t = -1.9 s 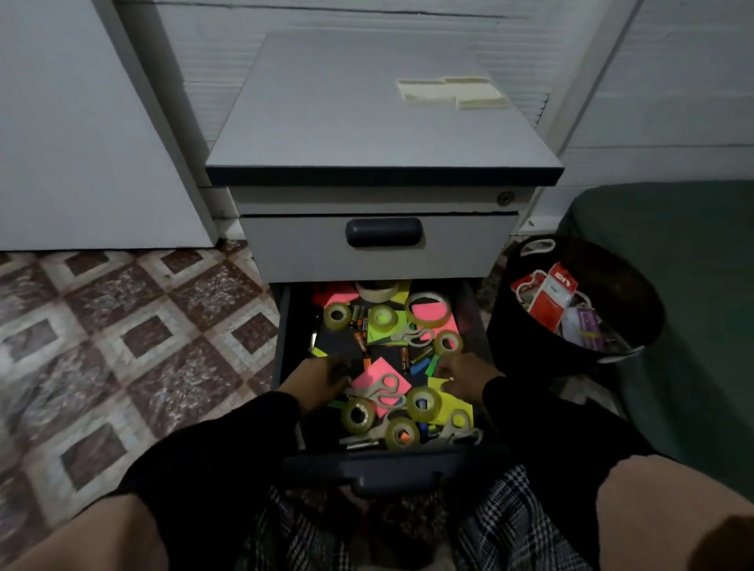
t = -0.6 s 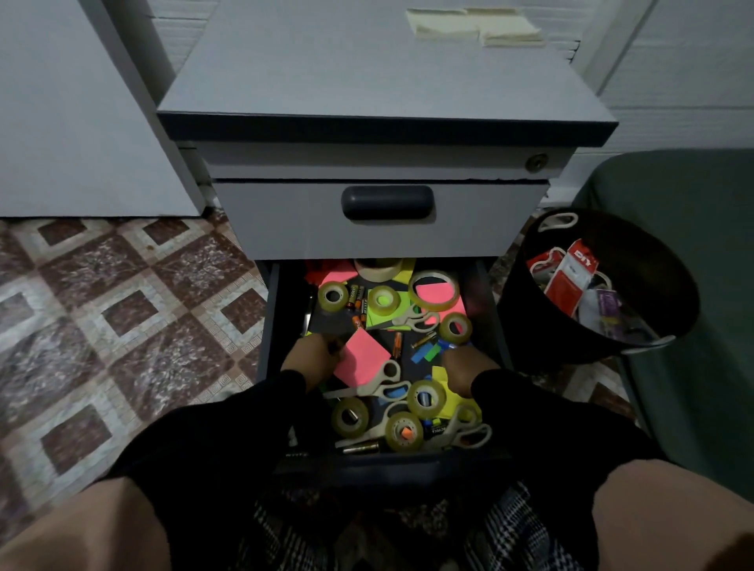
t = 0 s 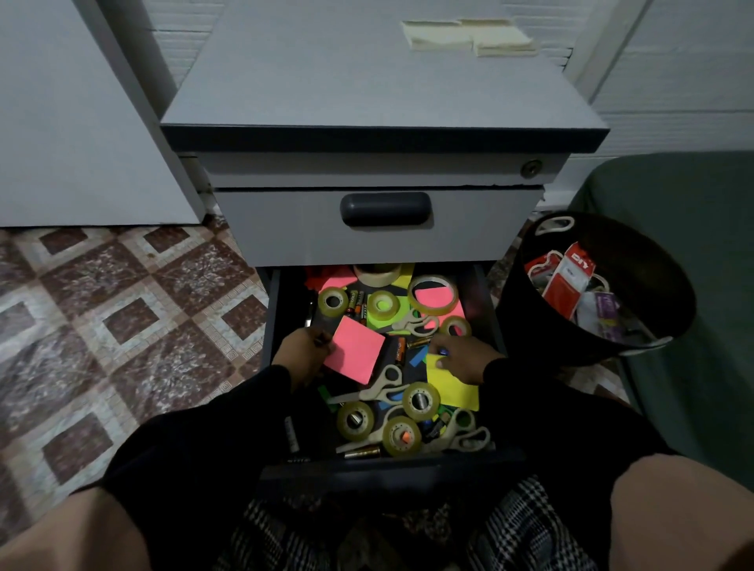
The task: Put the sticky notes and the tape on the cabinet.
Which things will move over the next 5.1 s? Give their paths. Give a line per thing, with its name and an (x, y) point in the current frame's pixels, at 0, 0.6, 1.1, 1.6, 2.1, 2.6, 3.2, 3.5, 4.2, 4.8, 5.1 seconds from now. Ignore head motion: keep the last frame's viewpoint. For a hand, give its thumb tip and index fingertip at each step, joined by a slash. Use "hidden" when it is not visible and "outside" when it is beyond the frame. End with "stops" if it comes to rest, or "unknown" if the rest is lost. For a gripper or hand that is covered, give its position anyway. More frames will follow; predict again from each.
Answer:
pink sticky note pad: (353, 350) (348, 360) (343, 376) (344, 335) (386, 186) (429, 22) (431, 46) (427, 31) stops
yellow sticky note pad: (451, 383) (440, 373) (427, 362) (439, 340) (488, 214) (519, 64) (501, 47) (491, 47) (496, 35) stops
left hand: (331, 343)/(331, 345) (328, 370)/(325, 353) (332, 363)/(323, 353) (321, 348)/(317, 331) (343, 183)/(357, 157) (393, 6)/outside (435, 15)/outside (438, 31)/(441, 33) (445, 68)/(453, 7) (387, 243)/(377, 227) (352, 321)/(348, 304)
right hand: (435, 362)/(432, 354) (445, 370)/(449, 344) (446, 354)/(445, 361) (466, 339)/(467, 338) (520, 222)/(544, 217) (552, 73)/(558, 66) (536, 47)/(537, 27) (510, 45)/(499, 47) (496, 54)/(503, 15) (496, 205)/(476, 208) (461, 299)/(445, 303)

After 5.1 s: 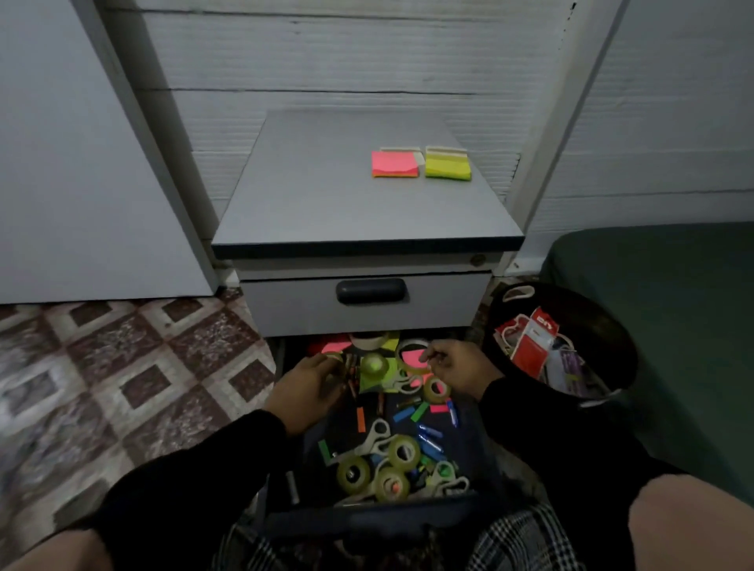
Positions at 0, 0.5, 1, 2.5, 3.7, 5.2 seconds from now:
green sticky note pad: (378, 374) (378, 374) (378, 374) (366, 399) (349, 373) (383, 203)
pink sticky note pad: (416, 361) (416, 361) (416, 361) (418, 377) (409, 433) (463, 205)
left hand: (345, 381)/(343, 367) (361, 404)/(366, 380) (368, 417)/(372, 391) (346, 405)/(344, 401) (328, 381)/(326, 375) (356, 222)/(349, 212)
right hand: (433, 361)/(420, 365) (413, 390)/(419, 377) (406, 412)/(413, 376) (423, 390)/(422, 376) (423, 419)/(412, 406) (492, 227)/(496, 216)

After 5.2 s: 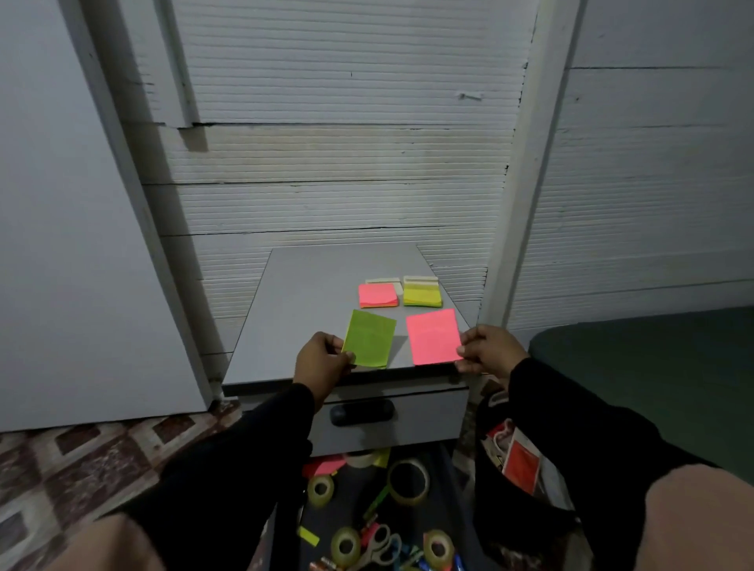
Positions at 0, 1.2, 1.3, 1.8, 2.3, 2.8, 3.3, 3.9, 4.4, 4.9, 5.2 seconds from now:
green sticky note pad: (369, 339) (381, 304) stops
pink sticky note pad: (435, 337) (422, 302) stops
pink sticky note pad: (326, 465) (326, 465) (326, 465) (326, 465) (326, 465) (326, 465) (331, 502) (332, 512) (332, 514) (328, 498) (324, 496)
yellow sticky note pad: (381, 458) (381, 458) (381, 458) (381, 458) (381, 458) (381, 458) (382, 489) (383, 502) (383, 504) (395, 478) (402, 472)
wide cream masking tape roll: (359, 459) (359, 459) (359, 459) (359, 459) (359, 459) (359, 459) (368, 482) (380, 502) stops
large thin yellowish tape roll: (408, 482) (408, 482) (408, 482) (408, 482) (408, 482) (415, 491) (422, 501) (425, 512) (427, 523) stops
left hand: (346, 356)/(340, 350) (368, 331)/(362, 329) (359, 340)/(356, 340) (331, 439)/(328, 447) (325, 506)/(323, 489) (342, 490)/(335, 466) (342, 553)/(342, 516) (323, 506)/(305, 485) (307, 508)/(312, 501) (305, 502)/(312, 492) (317, 494)/(318, 492)
right hand: (461, 353)/(462, 346) (442, 323)/(443, 319) (437, 334)/(436, 333) (409, 431)/(410, 432) (387, 498)/(395, 488) (372, 486)/(378, 459) (389, 539)/(384, 515) (400, 509)/(401, 482) (399, 495)/(402, 481) (409, 476)/(414, 477) (416, 474)/(420, 473)

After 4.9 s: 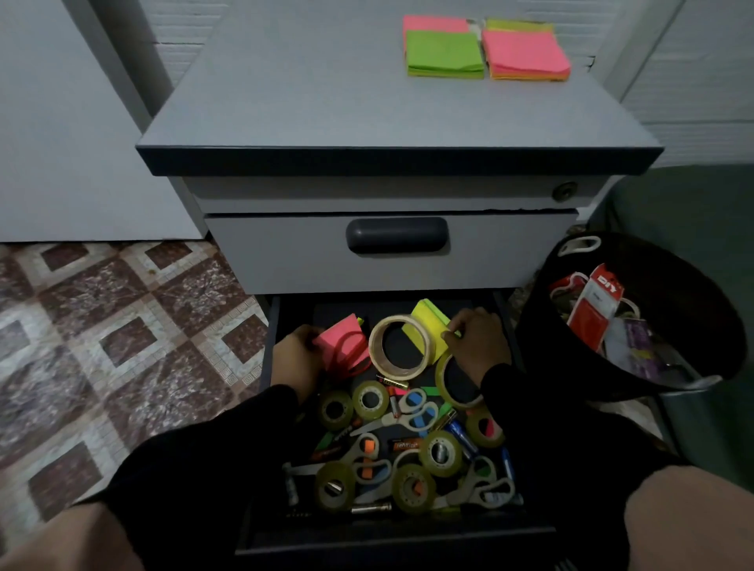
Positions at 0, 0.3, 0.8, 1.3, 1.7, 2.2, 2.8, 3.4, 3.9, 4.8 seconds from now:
pink sticky note pad: (342, 344) (336, 342) (336, 346) (354, 298) (382, 161) (430, 46) (448, 87) (452, 83) (454, 73) (454, 73)
yellow sticky note pad: (429, 328) (440, 323) (446, 344) (500, 298) (553, 140) (594, 18) (526, 75) (531, 65) stops
left hand: (312, 345)/(321, 335) (327, 338)/(328, 335) (317, 341)/(315, 340) (317, 290)/(310, 285) (330, 168)/(320, 150) (407, 57)/(397, 38) (439, 82)/(434, 76) (446, 95)/(427, 64) (399, 143)/(378, 120) (321, 427)/(316, 402)
right hand: (448, 328)/(453, 329) (459, 327)/(465, 326) (484, 335)/(482, 342) (563, 297)/(568, 296) (608, 168)/(652, 142) (601, 58)/(618, 17) (562, 91)/(529, 86) (542, 95)/(531, 61) (546, 127)/(531, 91) (470, 405)/(457, 385)

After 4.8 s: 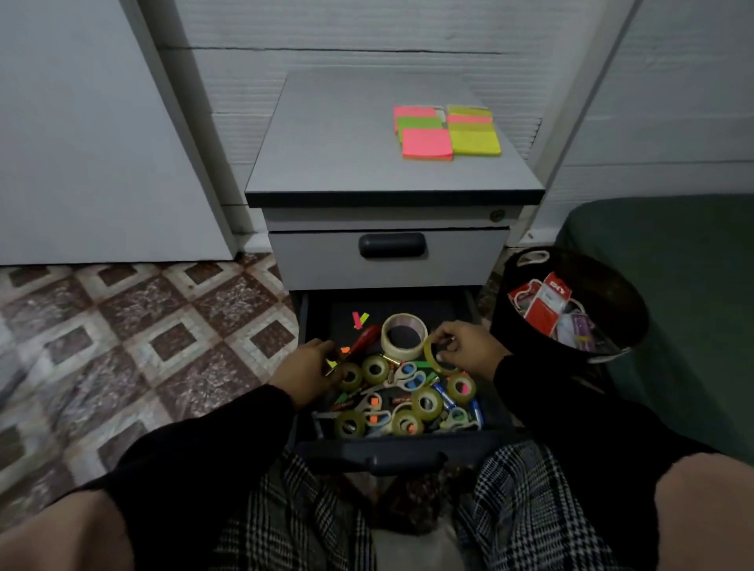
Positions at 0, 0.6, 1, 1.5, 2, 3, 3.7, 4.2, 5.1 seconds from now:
wide cream masking tape roll: (404, 336) (404, 336) (404, 336) (403, 334) (401, 337) (338, 272) (310, 158) (299, 124) (316, 101)
large thin yellowish tape roll: (442, 353) (441, 350) (440, 352) (443, 353) (438, 349) (405, 259) (374, 153) (366, 109) (366, 108)
left hand: (343, 368)/(338, 355) (339, 364)/(335, 355) (358, 370)/(359, 354) (391, 354)/(404, 334) (385, 345)/(403, 335) (334, 282)/(322, 265) (307, 150)/(297, 139) (292, 113)/(285, 108) (312, 94)/(303, 90)
right hand: (440, 352)/(433, 342) (449, 357)/(443, 349) (447, 357)/(448, 350) (436, 365)/(438, 363) (437, 360)/(438, 363) (437, 265)/(426, 264) (390, 140)/(388, 145) (372, 94)/(369, 101) (378, 105)/(380, 86)

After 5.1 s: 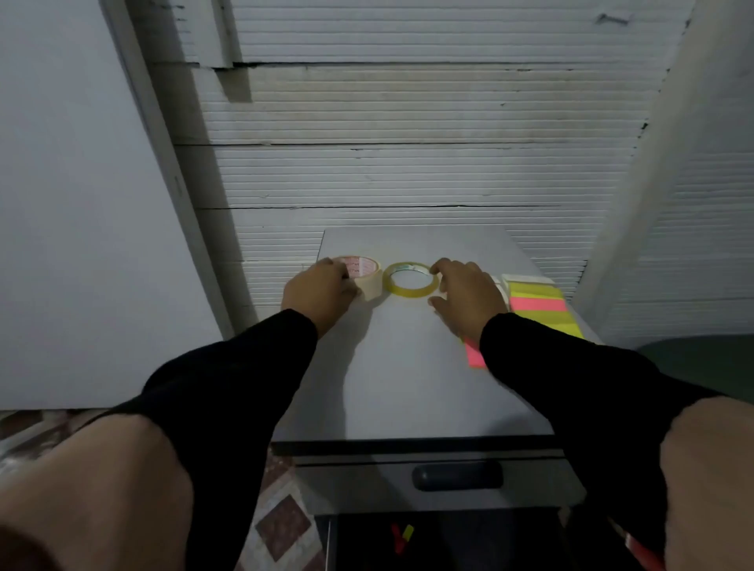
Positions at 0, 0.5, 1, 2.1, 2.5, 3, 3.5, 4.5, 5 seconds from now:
small yellowish tape roll: outside outside outside outside outside outside outside outside (386, 567)
left hand: (357, 284)/(345, 275) (362, 279)/(351, 270) (369, 291)/(351, 264) outside/(462, 563) outside outside outside outside outside/(382, 513)
right hand: (432, 293)/(432, 269) (453, 302)/(451, 275) (467, 311)/(466, 283) outside/(556, 545) outside outside outside outside outside/(487, 557)

